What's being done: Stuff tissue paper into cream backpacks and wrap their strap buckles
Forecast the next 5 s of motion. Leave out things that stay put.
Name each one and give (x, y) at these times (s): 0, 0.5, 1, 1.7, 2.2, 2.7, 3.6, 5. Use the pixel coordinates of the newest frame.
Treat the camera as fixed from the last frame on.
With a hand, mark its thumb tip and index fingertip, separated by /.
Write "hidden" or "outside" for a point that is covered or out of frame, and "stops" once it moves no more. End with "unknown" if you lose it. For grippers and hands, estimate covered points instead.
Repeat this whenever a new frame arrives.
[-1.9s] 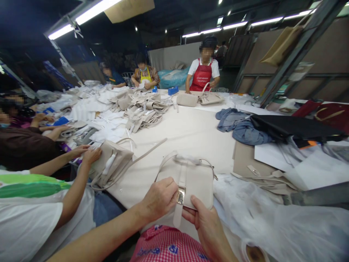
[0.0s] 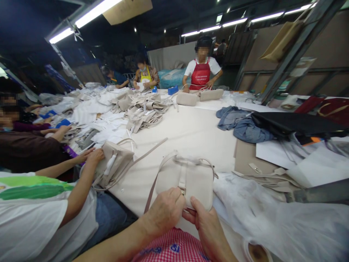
left hand: (183, 203)/(182, 209) (181, 200)/(170, 203) unknown
right hand: (190, 196)/(188, 189) (192, 195)/(187, 187) (191, 198)/(183, 195) (192, 199)/(185, 194) (192, 201)/(187, 194) (196, 196)/(189, 188) (197, 191)/(196, 182) (190, 201)/(187, 186)

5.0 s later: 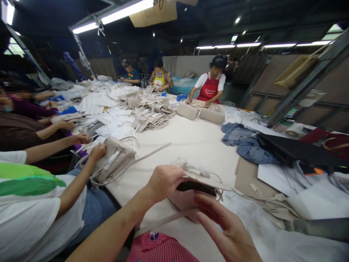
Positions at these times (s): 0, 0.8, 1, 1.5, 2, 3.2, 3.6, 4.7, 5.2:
cream leather bag: (194, 193) (193, 178) (191, 181) (190, 183) (190, 187) (190, 186) (190, 188) (193, 179) (191, 184)
left hand: (185, 177)/(186, 181) (175, 183)/(180, 186) (177, 190)/(178, 189) (180, 196)/(181, 201) (176, 197)/(175, 196) (179, 217)/(174, 223) (179, 200)/(178, 202) (197, 190)/(206, 184) (211, 198)/(215, 201)
right hand: (199, 211)/(195, 196) (193, 181)/(189, 182) (190, 181)/(185, 180) (189, 184)/(186, 183) (186, 189)/(183, 188) stops

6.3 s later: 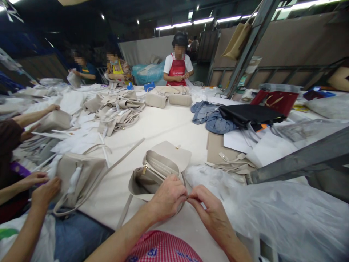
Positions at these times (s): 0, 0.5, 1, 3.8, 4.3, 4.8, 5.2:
cream leather bag: (157, 179) (157, 179) (158, 180) (152, 163) (153, 170) (159, 192) (158, 197)
cream strap tag with buckle: hidden hidden hidden hidden (211, 143) (171, 187) (162, 174)
left hand: (186, 196)/(184, 202) (187, 197)/(184, 202) (186, 195)/(185, 201) (131, 173)/(135, 164) (165, 148)/(160, 153) (162, 160)/(159, 172) (158, 168)/(159, 163)
right hand: (190, 198)/(190, 204) (191, 197)/(191, 203) (197, 196)/(192, 196) unknown

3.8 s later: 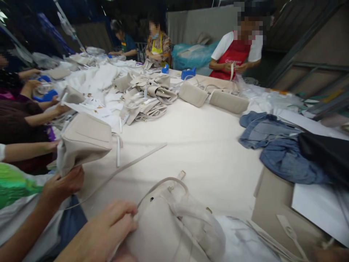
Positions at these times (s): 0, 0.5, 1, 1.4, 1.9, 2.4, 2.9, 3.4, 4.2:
cream leather bag: (174, 231) (179, 259) outside outside outside outside stops
cream strap tag with buckle: hidden (318, 241) outside outside outside outside outside outside outside
left hand: (132, 245)/(145, 223) (219, 244)/(201, 242) outside outside outside outside outside outside unknown

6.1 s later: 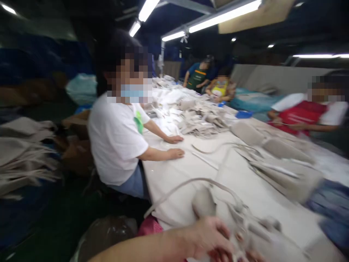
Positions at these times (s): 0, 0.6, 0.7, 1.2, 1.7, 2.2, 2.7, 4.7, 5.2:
cream strap tag with buckle: (240, 244) (252, 242) (255, 245) (256, 250) (263, 260) (253, 260) outside outside (250, 261)
left hand: (247, 253)/(237, 241) (243, 250)/(244, 252) (244, 249)/(248, 256) (252, 256)/outside (259, 261)/outside (259, 260)/outside (255, 257)/(256, 260) (276, 261)/(264, 242) (277, 238)/(268, 234)
right hand: (230, 227)/(229, 226) (257, 253)/(260, 261) (260, 258)/outside (236, 251)/outside (247, 261)/outside outside outside outside outside

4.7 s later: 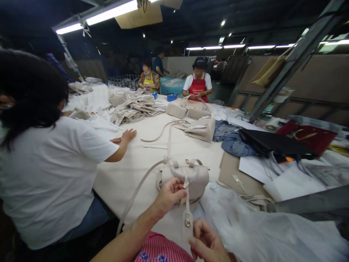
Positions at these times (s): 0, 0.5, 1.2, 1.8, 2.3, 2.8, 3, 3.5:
cream strap tag with buckle: (188, 220) (182, 208) (174, 191) (163, 195) (165, 198) (169, 205) (168, 211) (166, 213)
white tissue paper sheet: hidden (206, 216) (206, 216) (199, 212) (202, 216) (208, 224) (188, 213) (172, 208)
left hand: (189, 195)/(185, 188) (188, 180)/(187, 180) (176, 171)/(178, 171) (171, 184)/(172, 187) (172, 185)/(172, 188) (172, 190)/(173, 193) (172, 196)/(170, 199) (170, 200)/(166, 204)
right hand: (188, 239)/(197, 241) (181, 220)/(189, 223) outside (206, 228)/(201, 224) (211, 220)/(210, 224) (216, 216)/(217, 206) (205, 213)/(204, 202) (184, 205)/(185, 197)

